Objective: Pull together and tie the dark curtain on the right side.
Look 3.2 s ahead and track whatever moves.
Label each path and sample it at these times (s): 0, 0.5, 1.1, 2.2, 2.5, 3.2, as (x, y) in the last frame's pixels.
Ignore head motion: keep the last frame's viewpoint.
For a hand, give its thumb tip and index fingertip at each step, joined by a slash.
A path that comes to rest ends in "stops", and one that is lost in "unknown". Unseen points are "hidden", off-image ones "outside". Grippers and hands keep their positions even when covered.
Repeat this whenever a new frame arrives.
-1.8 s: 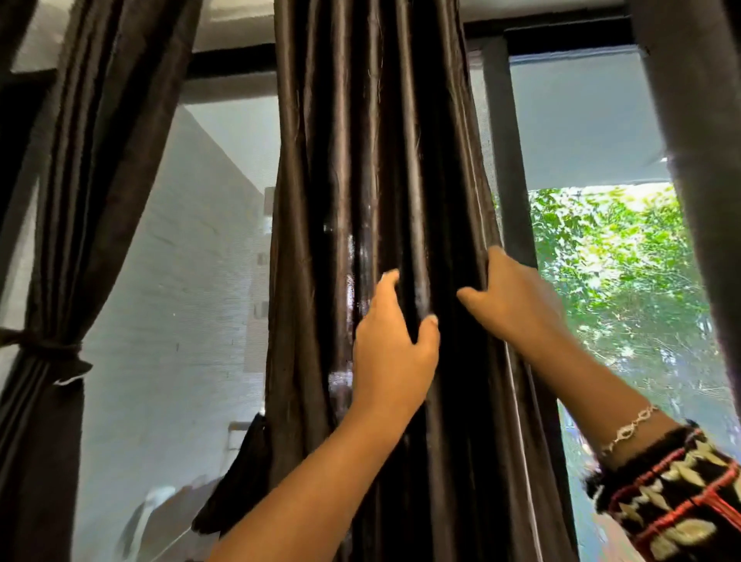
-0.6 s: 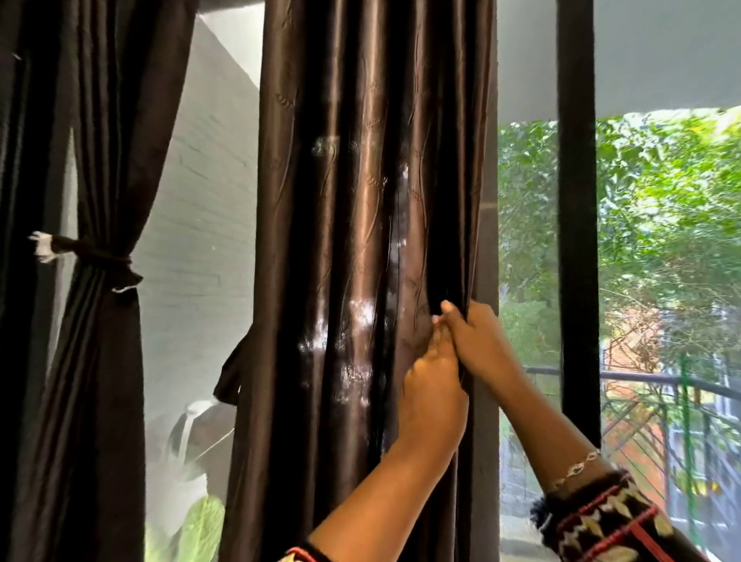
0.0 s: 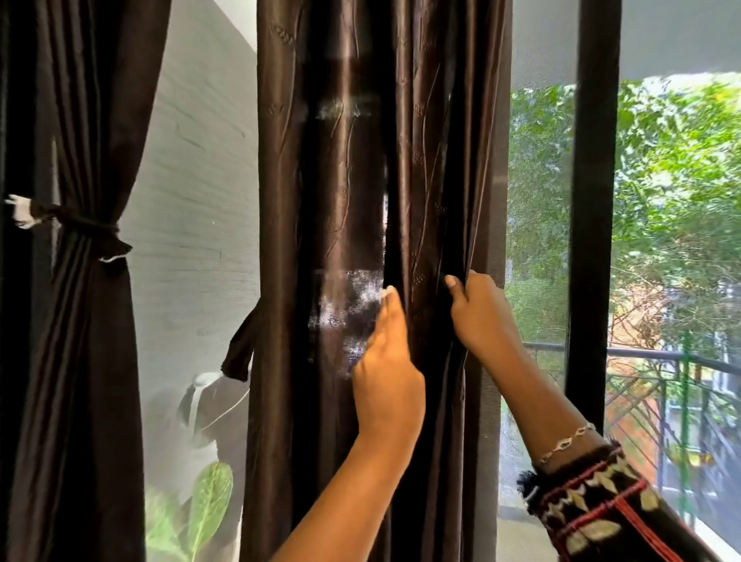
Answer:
dark brown curtain: (370, 267) (363, 273) (357, 285) (372, 293) (375, 298) (387, 300)
dark fabric tie-back strap: (240, 348) (240, 348) (240, 348) (240, 348) (229, 335) (275, 331)
left hand: (386, 358)/(385, 282) (414, 375)/(432, 313) (283, 353)/(229, 303) (339, 392)/(316, 363) (357, 335)/(313, 299) (392, 319)/(394, 320)
right hand: (447, 272)/(450, 294) (421, 273)/(435, 307) (425, 275)/(430, 302) (392, 287)/(397, 311) (391, 287)/(396, 311) (370, 375)/(360, 354)

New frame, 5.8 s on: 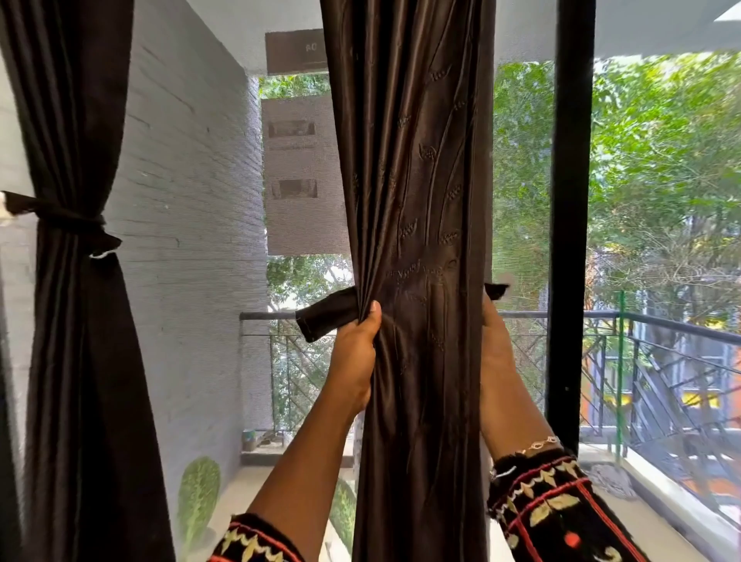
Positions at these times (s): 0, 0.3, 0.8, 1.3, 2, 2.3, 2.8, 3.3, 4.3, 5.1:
dark brown curtain: (417, 278) (421, 280) (422, 280) (420, 267) (408, 247) (407, 242) (398, 274) (393, 261) stops
dark fabric tie-back strap: (330, 313) (336, 299) (519, 295) (454, 290) (432, 308) (429, 324) (412, 306) (394, 285) (390, 276) (389, 290)
left hand: (377, 304)/(392, 308) (377, 301)/(391, 307) (379, 302)/(379, 294) (401, 321)/(400, 273) (443, 260)/(438, 277) (454, 282)/(432, 288) (389, 279)/(411, 269) (389, 270)/(376, 279) (398, 275)/(393, 303) (386, 271)/(373, 285)
right hand: (459, 288)/(436, 300) (475, 273)/(467, 301) (505, 292)/(499, 295) (455, 288)/(441, 283) (434, 323)/(415, 288) (437, 335)/(415, 318) (441, 297)/(430, 287) (406, 252)/(398, 250) (396, 249)/(401, 248) (398, 274)/(394, 290)

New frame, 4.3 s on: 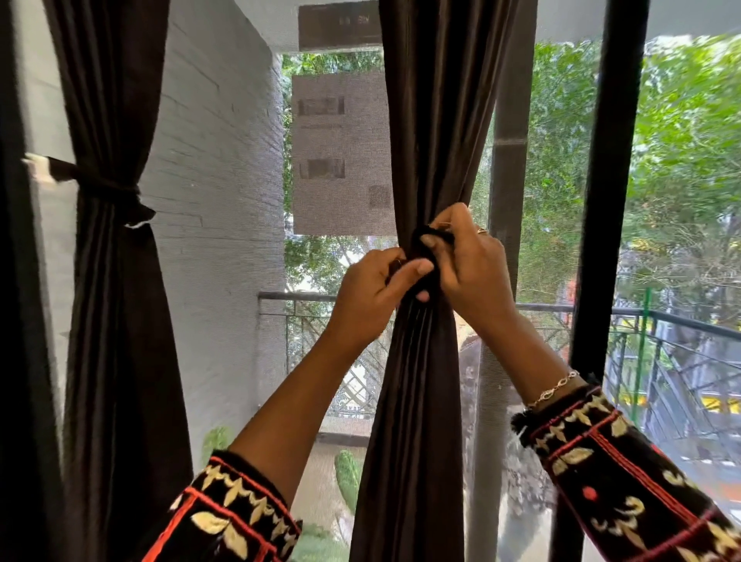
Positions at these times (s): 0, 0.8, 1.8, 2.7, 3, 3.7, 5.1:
dark brown curtain: (426, 249) (427, 248) (418, 262) (424, 259) (427, 264) (432, 185) (621, 60)
dark fabric tie-back strap: (424, 257) (419, 271) (410, 285) (421, 281) (425, 297) (486, 267) (486, 267)
left hand: (434, 256)/(425, 284) (419, 253)/(405, 266) (404, 256)/(394, 259) (391, 281)/(388, 288) (410, 327)/(413, 333) (456, 152)/(432, 114) (664, 5)/outside
right hand: (431, 231)/(434, 230) (432, 256)/(424, 272) (428, 286)/(430, 294) (452, 310)/(457, 308) (420, 343)/(437, 332) (460, 145)/(459, 136) outside

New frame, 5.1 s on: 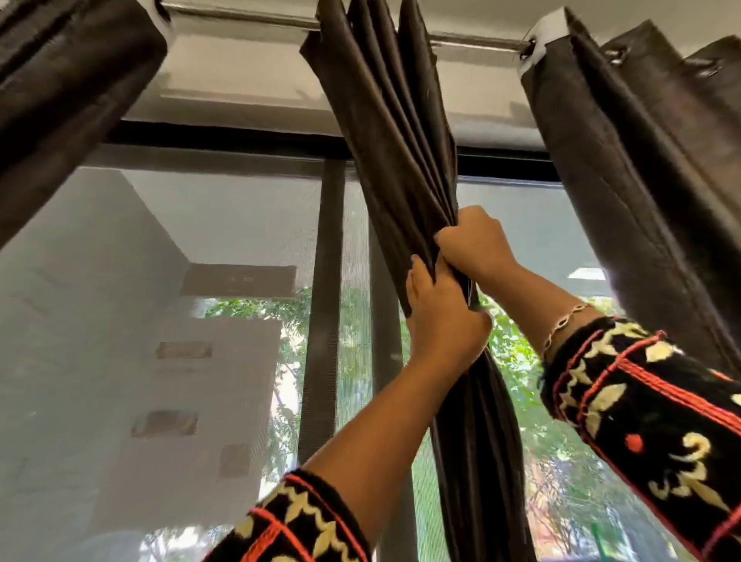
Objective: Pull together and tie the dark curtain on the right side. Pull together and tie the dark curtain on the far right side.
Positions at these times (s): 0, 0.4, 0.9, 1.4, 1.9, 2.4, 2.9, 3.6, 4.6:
dark brown curtain: (461, 336) (423, 441) outside outside stops
dark brown curtain: (660, 209) (660, 209) (660, 209) (660, 209) (660, 209) (660, 209) (660, 209) (660, 209) (671, 306)
left hand: (472, 306)/(442, 250) (452, 391)/(408, 319) outside unknown
right hand: (441, 236)/(445, 235) (409, 307)/(420, 312) outside/(434, 560) unknown

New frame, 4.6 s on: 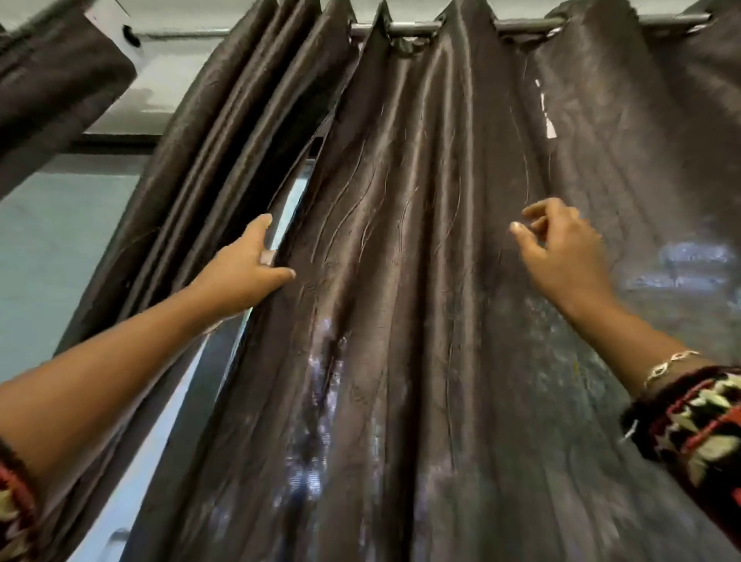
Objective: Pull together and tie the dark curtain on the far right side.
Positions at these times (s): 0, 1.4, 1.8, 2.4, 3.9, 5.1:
dark brown curtain: (463, 301) (579, 305) (582, 275) (500, 244) (561, 261) (508, 276)
left hand: (296, 270)/(274, 212) (361, 306)/(368, 299) (354, 310)/(359, 304) (312, 282)/(316, 288) (345, 310)/(353, 301) (338, 315)/(347, 300)
right hand: (512, 220)/(525, 214) (649, 212)/(684, 198) (488, 201)/(504, 203) (354, 188)/(352, 184) (486, 202)/(476, 200) (529, 205)/(532, 199)

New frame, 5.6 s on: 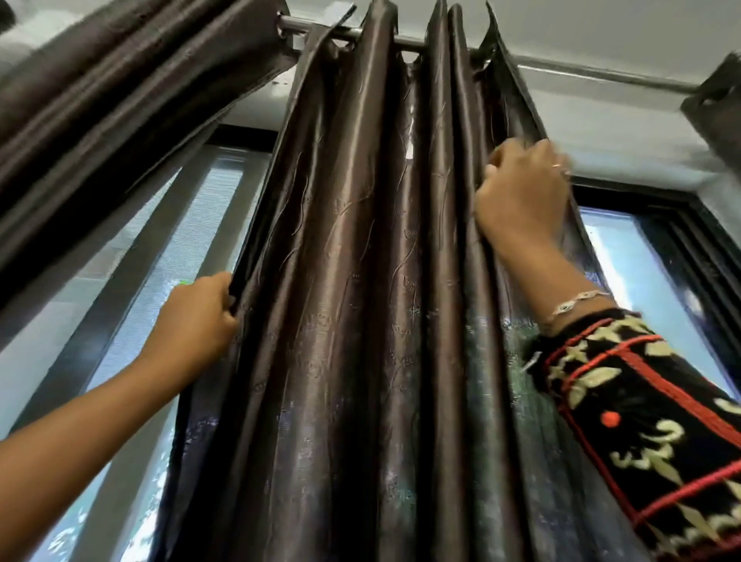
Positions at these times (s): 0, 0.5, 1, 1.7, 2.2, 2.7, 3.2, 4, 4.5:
dark brown curtain: (388, 301) (411, 292) (382, 287) (526, 321) (522, 471) outside outside outside outside
left hand: (222, 305)/(231, 297) (240, 309)/(248, 304) (317, 269)/(332, 240) (491, 255)/(499, 273) (369, 480)/(393, 405) unknown
right hand: (509, 167)/(519, 154) (582, 228)/(615, 214) (456, 213)/(453, 219) (589, 314)/(578, 301) (635, 469)/(626, 465) outside outside outside outside

